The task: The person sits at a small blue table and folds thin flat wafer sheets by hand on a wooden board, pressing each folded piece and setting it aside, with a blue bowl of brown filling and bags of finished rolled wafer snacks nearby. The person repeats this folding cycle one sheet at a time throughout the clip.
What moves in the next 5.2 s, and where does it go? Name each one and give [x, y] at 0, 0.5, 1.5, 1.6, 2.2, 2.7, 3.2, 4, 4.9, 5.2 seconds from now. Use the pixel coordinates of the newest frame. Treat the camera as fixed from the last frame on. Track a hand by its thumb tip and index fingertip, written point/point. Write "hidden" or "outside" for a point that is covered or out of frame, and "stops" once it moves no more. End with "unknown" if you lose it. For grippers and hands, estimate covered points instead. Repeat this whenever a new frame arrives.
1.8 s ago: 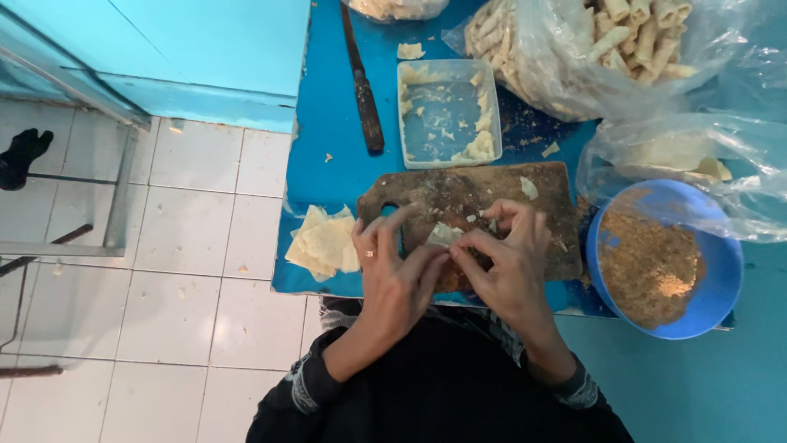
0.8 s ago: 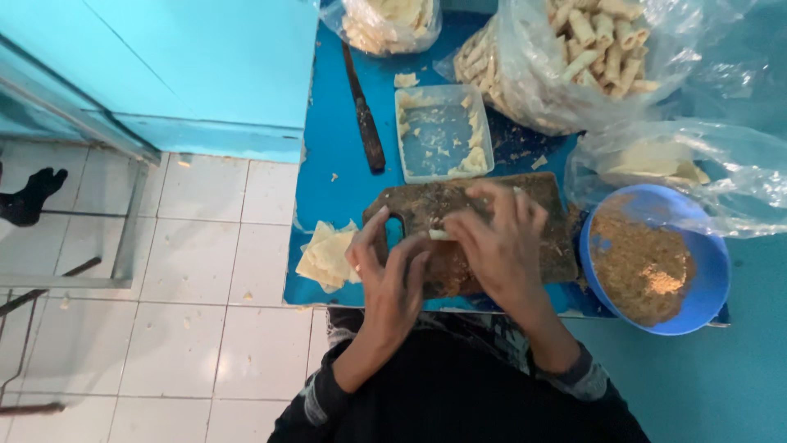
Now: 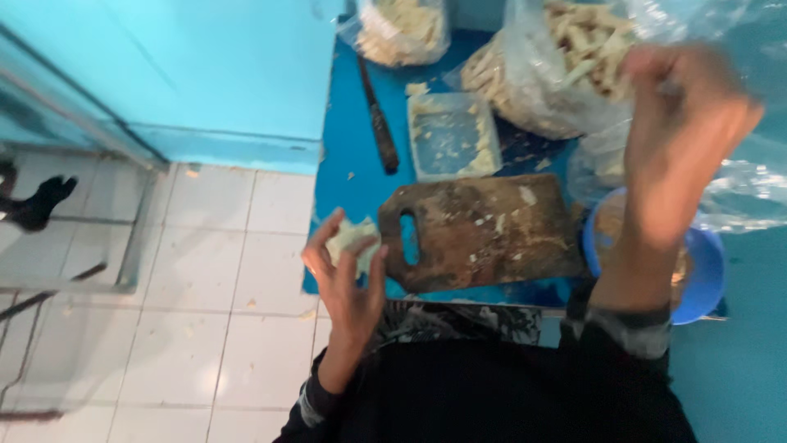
pale folded wafer sheet: hidden [356, 244] [436, 259] [432, 254] [439, 243] [484, 236] [452, 243] [449, 238] [445, 263] [442, 266]
thin square wafer sheet: hidden hidden hidden hidden hidden [413, 254] [387, 271] [352, 268] stops
left hand: [383, 249]/[371, 238] [342, 265]/[334, 254] [403, 263]/[425, 249] [401, 263]/[425, 253] [436, 266]/[441, 255] [405, 259]/[404, 231] [382, 261]/[374, 236] [447, 265]/[440, 252] [416, 264]/[420, 258] [423, 263]/[428, 253]
right hand: [628, 90]/[634, 76] [369, 274]/[359, 257] [467, 276]/[467, 258] [443, 284]/[451, 264] [454, 261]/[455, 250] [505, 220]/[504, 204] [476, 254]/[473, 242] [462, 256]/[459, 254] [466, 249]/[466, 230] [462, 256]/[464, 238]

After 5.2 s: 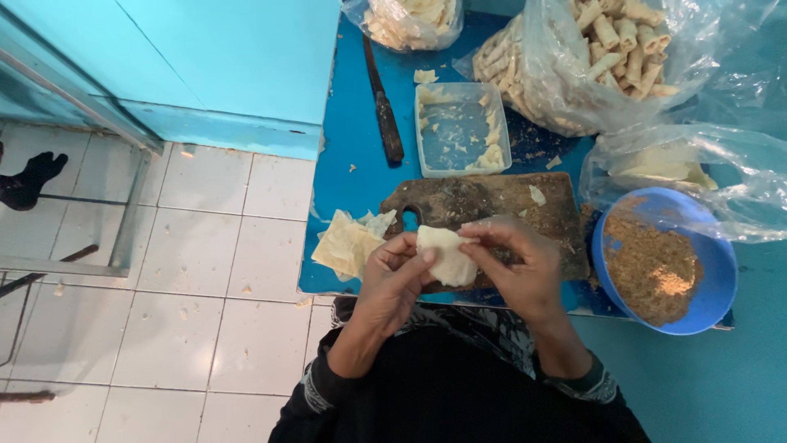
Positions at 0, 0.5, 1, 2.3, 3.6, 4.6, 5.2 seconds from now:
pale folded wafer sheet: [446, 255] [450, 224] [464, 256] [488, 231] [403, 259] [448, 236] [445, 252]
left hand: [428, 250]/[433, 240] [444, 258]/[442, 223] [435, 257]/[440, 239] [379, 209]/[388, 184] [343, 267]/[340, 248] [449, 238]/[449, 225] [434, 280]/[437, 259]
right hand: [468, 246]/[471, 228] [469, 246]/[486, 209] [496, 239]/[518, 183] [508, 229]/[501, 219] [424, 239]/[419, 236] [463, 255]/[474, 195] [455, 260]/[460, 199]

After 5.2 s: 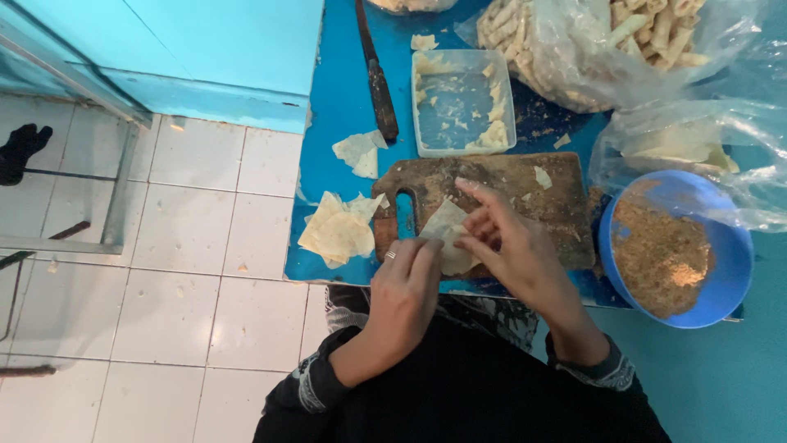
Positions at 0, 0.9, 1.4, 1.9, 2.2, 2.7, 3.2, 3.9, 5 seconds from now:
pale folded wafer sheet: [448, 234] [477, 227] [471, 228] [467, 218] [461, 216] [454, 221] [449, 218] [451, 218] [452, 209]
left hand: [435, 262]/[439, 240] [460, 263]/[468, 233] [455, 263]/[464, 230] [448, 254]/[457, 223] [438, 246]/[451, 218] [420, 234]/[431, 215] [411, 245]/[402, 232] [430, 247]/[427, 238] [438, 236]/[440, 227]
right hand: [458, 242]/[464, 178] [530, 157]/[522, 136] [513, 227]/[472, 203] [542, 151]/[464, 135] [511, 148]/[494, 128] [639, 255]/[619, 205] [623, 229]/[663, 194] [506, 253]/[483, 233] [458, 259]/[459, 231]

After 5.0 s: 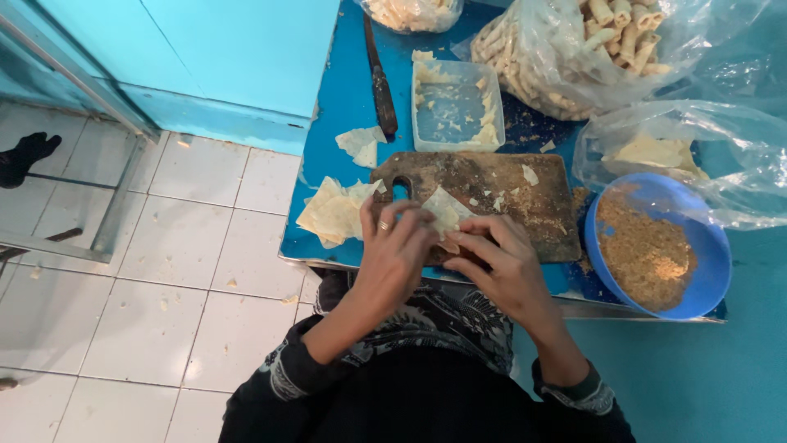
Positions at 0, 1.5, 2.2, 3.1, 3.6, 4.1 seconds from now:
pale folded wafer sheet: [445, 215] [441, 205] [449, 196] [624, 52] hidden hidden
left hand: [431, 242]/[433, 233] [436, 227]/[436, 219] [433, 214]/[437, 191] [431, 205]/[427, 186] [441, 192]/[448, 178] [439, 200]/[449, 188]
right hand: [450, 266]/[452, 237] [450, 220]/[455, 212] [456, 180]/[458, 173] [633, 74]/[642, 50] [684, 111]/[693, 61] [598, 14]/outside

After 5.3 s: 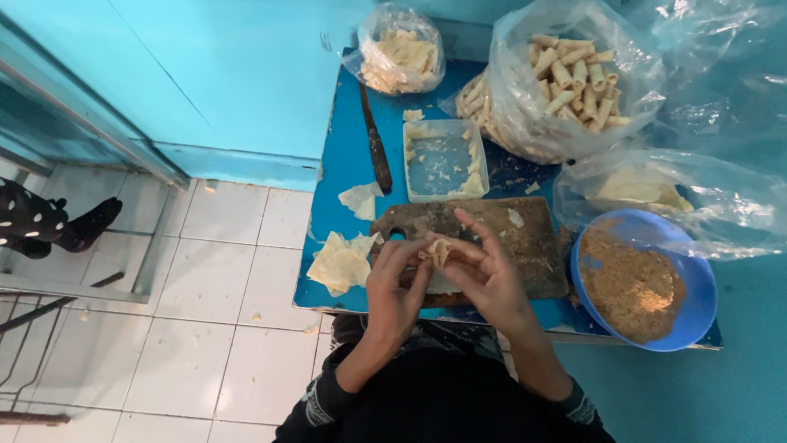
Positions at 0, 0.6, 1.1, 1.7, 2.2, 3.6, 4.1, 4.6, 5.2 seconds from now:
pale folded wafer sheet: [438, 251] [436, 270] [434, 272] [442, 283] [444, 283] [450, 281] [455, 280] [456, 278] [457, 285]
left hand: [428, 264]/[427, 242] [419, 283]/[416, 271] [420, 293]/[423, 277] [430, 297]/[427, 287] [433, 293]/[431, 284] [441, 293]/[439, 281] [445, 292]/[443, 279] [446, 291]/[446, 278] [441, 297]/[442, 283]
right hand: [448, 271]/[459, 216] [445, 291]/[462, 233] [440, 295]/[443, 279] [447, 303]/[451, 293] [444, 302]/[451, 291] [478, 224]/[476, 192] [481, 218]/[476, 205] [476, 232]/[478, 222] [491, 292]/[467, 272]

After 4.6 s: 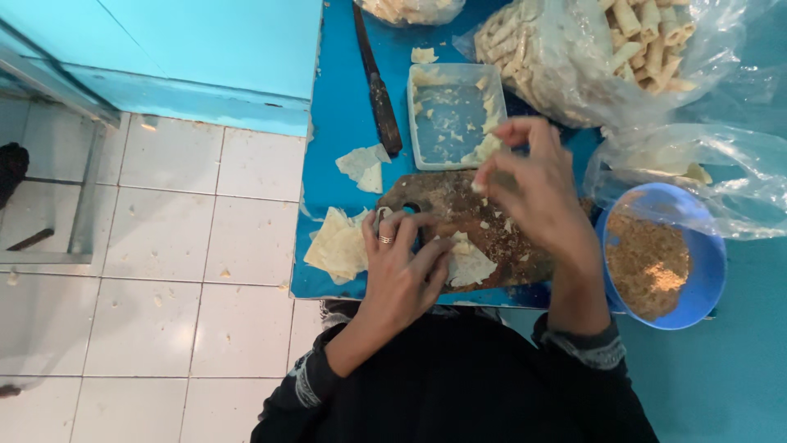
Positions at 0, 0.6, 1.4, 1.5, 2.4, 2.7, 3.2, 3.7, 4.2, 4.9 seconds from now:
pale folded wafer sheet: [457, 242] [457, 249] [452, 252] [451, 253] [448, 238] [444, 238] [470, 226] [445, 261] [402, 259] [421, 257]
thin translucent wafer layer: [471, 265] [471, 265] [471, 265] [471, 265] [471, 265] [471, 265] [471, 265] [471, 265] [464, 266] [488, 204]
left hand: [446, 256]/[447, 243] [441, 263]/[442, 248] [441, 255]/[441, 237] [440, 260]/[440, 238] [441, 262]/[442, 225] [443, 261]/[436, 226] [450, 261]/[439, 223] [436, 263]/[432, 254] [396, 263]/[392, 237] [414, 263]/[413, 243]
right hand: [481, 191]/[485, 180] [491, 255]/[468, 234] [453, 261]/[462, 244] [454, 264]/[461, 248] [451, 227]/[456, 218] [454, 243]/[461, 229] [485, 240]/[473, 239] [453, 292]/[458, 255] [439, 245]/[437, 220] [469, 222]/[467, 200]

